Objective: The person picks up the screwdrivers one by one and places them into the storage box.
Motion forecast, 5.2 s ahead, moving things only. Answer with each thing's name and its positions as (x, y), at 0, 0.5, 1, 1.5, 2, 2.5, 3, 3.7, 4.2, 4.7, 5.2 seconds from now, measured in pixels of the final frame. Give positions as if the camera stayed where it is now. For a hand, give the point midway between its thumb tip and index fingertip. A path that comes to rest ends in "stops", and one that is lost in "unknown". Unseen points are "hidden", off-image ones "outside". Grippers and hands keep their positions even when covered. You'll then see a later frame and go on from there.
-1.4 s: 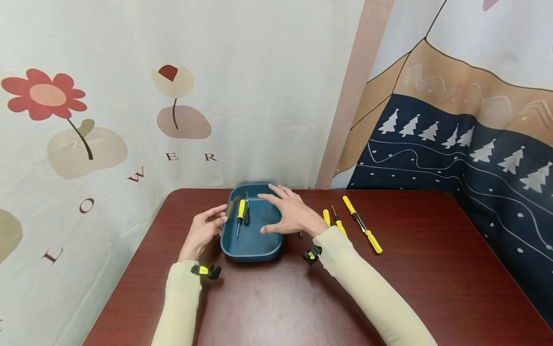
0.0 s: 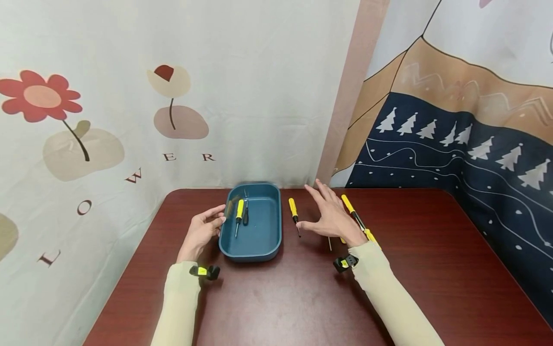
right hand: (294, 206) (314, 200) (332, 195) (338, 195) (337, 197) (338, 198) (337, 198) (338, 195) (338, 193) stops

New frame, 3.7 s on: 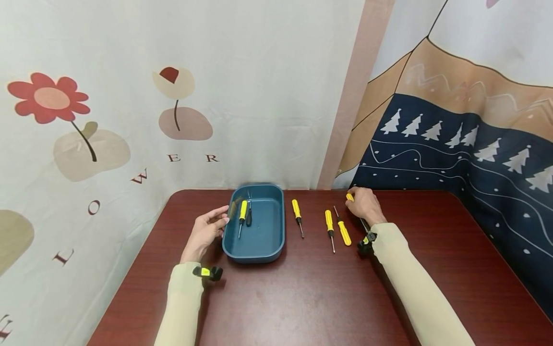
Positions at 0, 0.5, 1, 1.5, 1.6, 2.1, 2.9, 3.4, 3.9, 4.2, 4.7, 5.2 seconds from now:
yellow and black handled screwdriver: (353, 203) (353, 206) (353, 207) (349, 206) (347, 206) (336, 204) (319, 202) (308, 202) (296, 201) (289, 201) (275, 203) (269, 206)
right hand: (342, 197) (341, 194) (341, 193) (338, 192) (336, 192) (326, 190) (308, 187) (299, 186) (286, 186) (278, 187) (264, 189) (258, 192)

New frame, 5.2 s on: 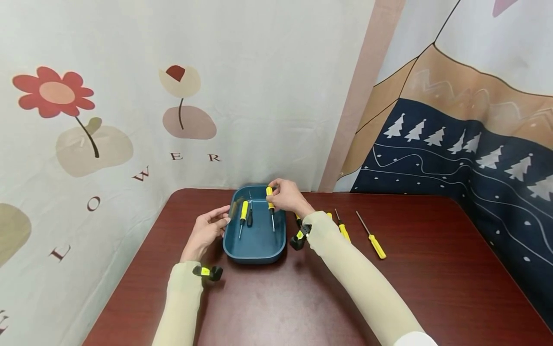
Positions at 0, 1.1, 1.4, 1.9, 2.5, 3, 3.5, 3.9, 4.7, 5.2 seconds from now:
yellow and black handled screwdriver: (271, 207) (259, 211) (257, 211) (256, 211) (253, 214) stops
right hand: (260, 193) (250, 198) (246, 205) (246, 207) (245, 208) (243, 209) (242, 206) (241, 207) (243, 216) (253, 213)

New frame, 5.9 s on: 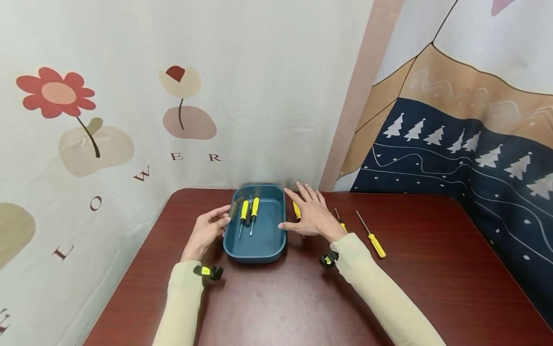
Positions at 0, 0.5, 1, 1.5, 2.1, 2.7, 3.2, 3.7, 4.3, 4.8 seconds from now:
long screwdriver with all-yellow handle: (372, 236) (372, 236) (372, 236) (372, 236) (372, 236) (373, 238) (373, 238) (371, 235) (362, 229) (354, 225)
right hand: (274, 207) (293, 207) (314, 206) (337, 207) (356, 216) (358, 228) (360, 228) (359, 223) (352, 217) (343, 212)

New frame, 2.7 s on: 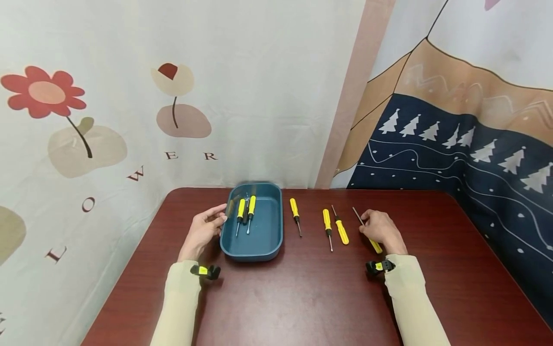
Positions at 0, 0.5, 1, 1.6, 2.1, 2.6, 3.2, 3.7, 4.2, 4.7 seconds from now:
long screwdriver with all-yellow handle: (370, 235) (370, 235) (368, 231) (359, 225) (350, 222) (341, 221) (327, 224) (312, 224) (304, 224) (295, 220)
right hand: (355, 224) (356, 225) (355, 219) (349, 214) (340, 209) (333, 210) (321, 211) (307, 214) (298, 213) (289, 209)

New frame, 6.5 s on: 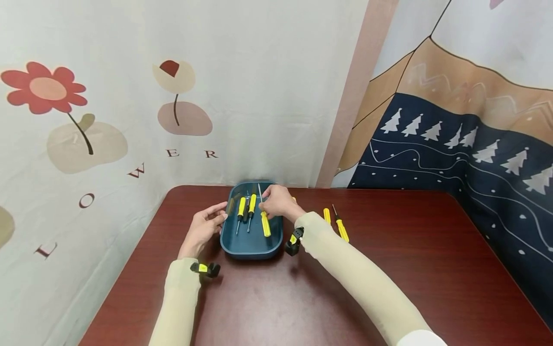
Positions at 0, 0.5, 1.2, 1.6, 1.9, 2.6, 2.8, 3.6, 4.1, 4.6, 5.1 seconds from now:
long screwdriver with all-yellow handle: (264, 213) (261, 215) (258, 216) (257, 217) (256, 218) stops
right hand: (253, 203) (253, 209) (250, 210) (249, 212) (249, 212) (247, 212) (246, 211) (246, 212) (242, 208) (241, 216) (249, 214)

